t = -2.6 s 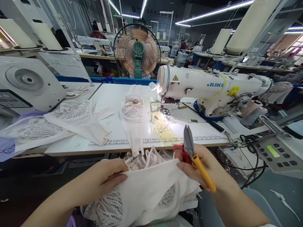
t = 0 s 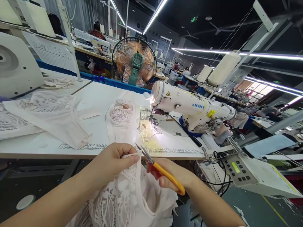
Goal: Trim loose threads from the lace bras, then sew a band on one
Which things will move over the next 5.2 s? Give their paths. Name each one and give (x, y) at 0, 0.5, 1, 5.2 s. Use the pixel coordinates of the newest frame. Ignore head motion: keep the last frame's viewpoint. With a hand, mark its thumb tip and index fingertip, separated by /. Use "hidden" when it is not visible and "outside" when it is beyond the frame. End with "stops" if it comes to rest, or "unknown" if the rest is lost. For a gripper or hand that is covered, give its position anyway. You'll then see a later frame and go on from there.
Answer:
scissors with orange and red handles: (155, 165) (152, 169) (160, 161) (125, 146)
white lace bra piece: (124, 195) (124, 194) (120, 198) (100, 198)
left hand: (143, 156)/(133, 166) (142, 156)/(131, 164) (137, 156)/(127, 166) unknown
right hand: (160, 184)/(150, 175) (146, 193)/(158, 179) (150, 178)/(157, 175) (131, 153)/(137, 151)

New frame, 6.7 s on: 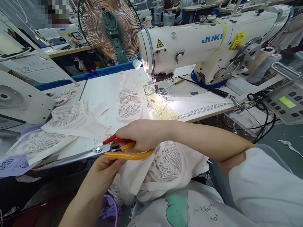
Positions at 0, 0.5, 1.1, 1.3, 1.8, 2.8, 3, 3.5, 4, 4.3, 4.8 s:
scissors with orange and red handles: (107, 150) (147, 167) (140, 166) (141, 166) (123, 161) (145, 169) (154, 157) (173, 156) (163, 115) (159, 115) (161, 123)
white lace bra piece: (130, 178) (122, 179) (121, 181) (121, 181) (131, 193) (139, 196) (139, 184) (137, 187) (154, 181) (154, 175) (146, 172)
left hand: (127, 158)/(127, 159) (117, 161)/(117, 162) (118, 160)/(115, 170) (119, 162)/(117, 169) (129, 170)/(136, 178) (139, 172)/(143, 178) (121, 173)/(125, 170) (118, 153)/(106, 134) (151, 141)/(144, 120) (150, 141)/(148, 137) (130, 142)/(122, 140)
right hand: (130, 151)/(130, 145) (148, 190)/(165, 183) (140, 192)/(156, 182) (142, 187)/(156, 181) (135, 176)/(143, 163) (158, 172)/(160, 170) (163, 164)/(166, 160) (168, 167)/(176, 160) (149, 145)/(154, 132) (147, 137)/(152, 129) (157, 144)/(162, 134)

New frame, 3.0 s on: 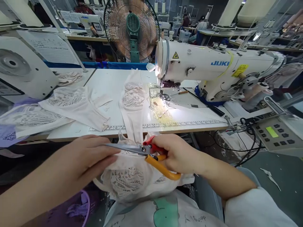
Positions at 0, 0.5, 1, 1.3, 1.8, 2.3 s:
scissors with orange and red handles: (149, 153) (166, 156) (168, 115) (164, 115) (162, 123) (156, 148)
white lace bra piece: (130, 175) (129, 177) (147, 173) (147, 168) (139, 164) (138, 168)
left hand: (115, 160)/(118, 160) (120, 140)/(112, 120) (151, 136)/(149, 116) (150, 137)/(148, 133) (132, 133)/(123, 130) (131, 131)/(116, 132)
right hand: (156, 162)/(160, 158) (160, 165)/(168, 160) (150, 139)/(156, 129) (148, 132)/(153, 126) (155, 141)/(160, 134) (149, 168)/(159, 151)

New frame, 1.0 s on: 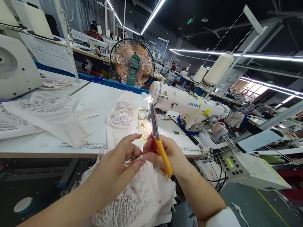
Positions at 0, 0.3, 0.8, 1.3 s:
scissors with orange and red handles: (158, 141) (154, 140) (151, 147) (142, 172)
white lace bra piece: (133, 199) (132, 194) (123, 191) (121, 196)
left hand: (141, 159)/(142, 139) (139, 159)/(138, 155) (123, 154)/(112, 150) (122, 152)/(106, 151)
right hand: (141, 161)/(146, 152) (139, 154)/(143, 149) (142, 165)/(147, 158) (133, 195)/(144, 176)

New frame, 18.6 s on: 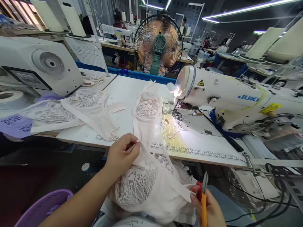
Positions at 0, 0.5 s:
scissors with orange and red handles: (203, 197) (216, 188)
white lace bra piece: (149, 184) (166, 171)
right hand: (189, 194)/(190, 192) (202, 181)/(205, 179)

